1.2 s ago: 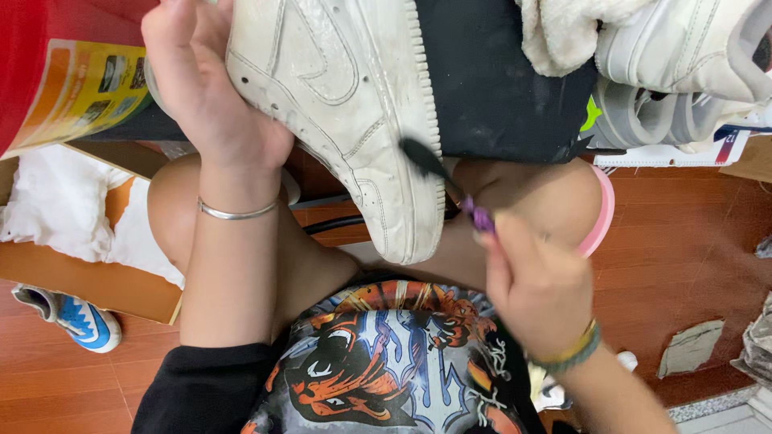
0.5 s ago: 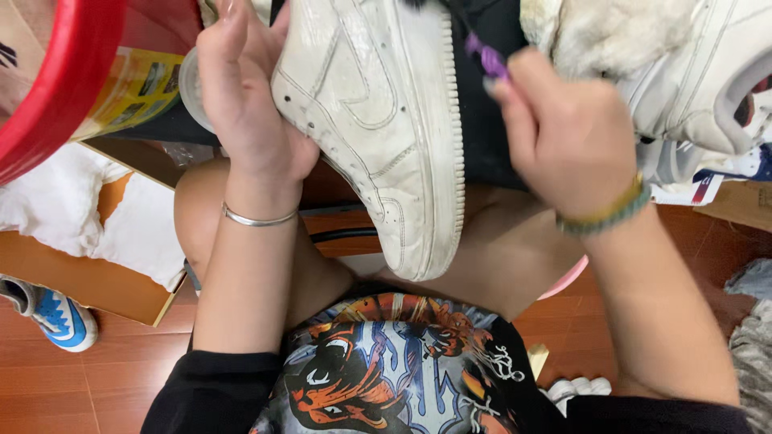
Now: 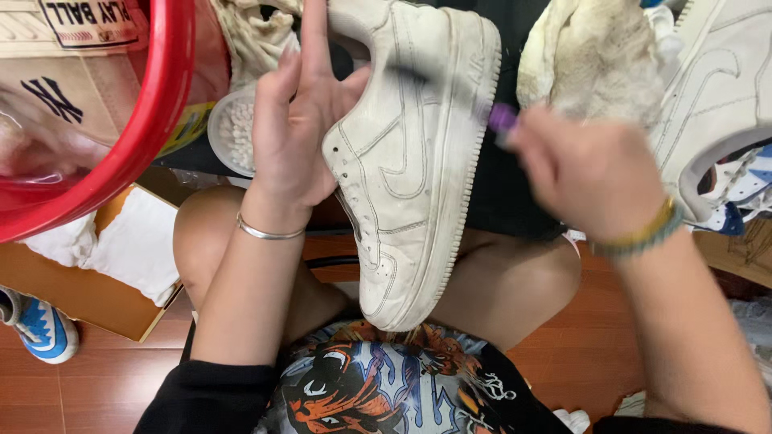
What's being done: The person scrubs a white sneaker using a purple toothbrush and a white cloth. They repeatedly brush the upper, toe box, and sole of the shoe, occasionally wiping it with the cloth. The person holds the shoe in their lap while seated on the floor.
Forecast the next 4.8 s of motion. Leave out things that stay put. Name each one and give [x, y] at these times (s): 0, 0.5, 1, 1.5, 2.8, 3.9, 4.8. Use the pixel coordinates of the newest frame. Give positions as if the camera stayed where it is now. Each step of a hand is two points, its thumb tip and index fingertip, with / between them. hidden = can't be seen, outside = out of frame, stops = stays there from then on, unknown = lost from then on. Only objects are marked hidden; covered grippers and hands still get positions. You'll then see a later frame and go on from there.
white Nike sneaker: [413, 163] [414, 171] [419, 165] [427, 164] [420, 155] [447, 189] [468, 67]
purple and black toothbrush: [485, 111] [476, 108] [480, 172] [451, 210] [520, 167] hidden hidden
left hand: [272, 47]/outside [277, 53]/outside [275, 50]/outside [264, 40]/outside [262, 40]/outside [325, 124]/[408, 77] [301, 67]/outside
right hand: [511, 146]/[535, 152] [510, 150]/[538, 155] [506, 200]/[539, 199] [505, 200]/[529, 207] [559, 181]/[583, 185] outside outside

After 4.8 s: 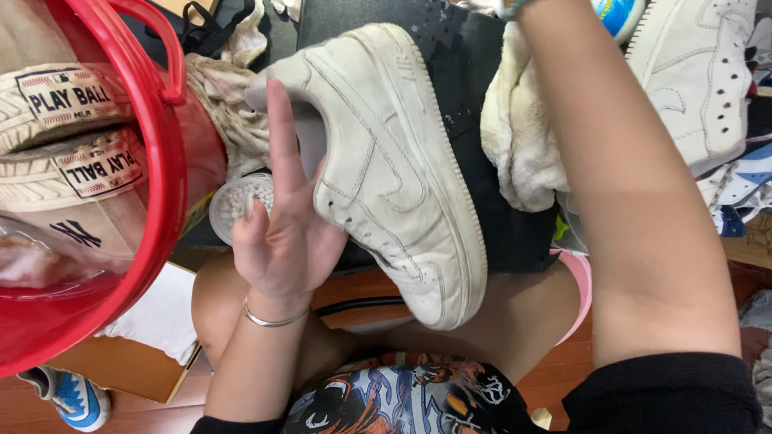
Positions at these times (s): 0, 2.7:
white Nike sneaker: [392, 171] [402, 143]
left hand: [250, 209]/[280, 91] [305, 111]/[298, 127]
right hand: outside/[556, 22] [501, 286]/[509, 256]

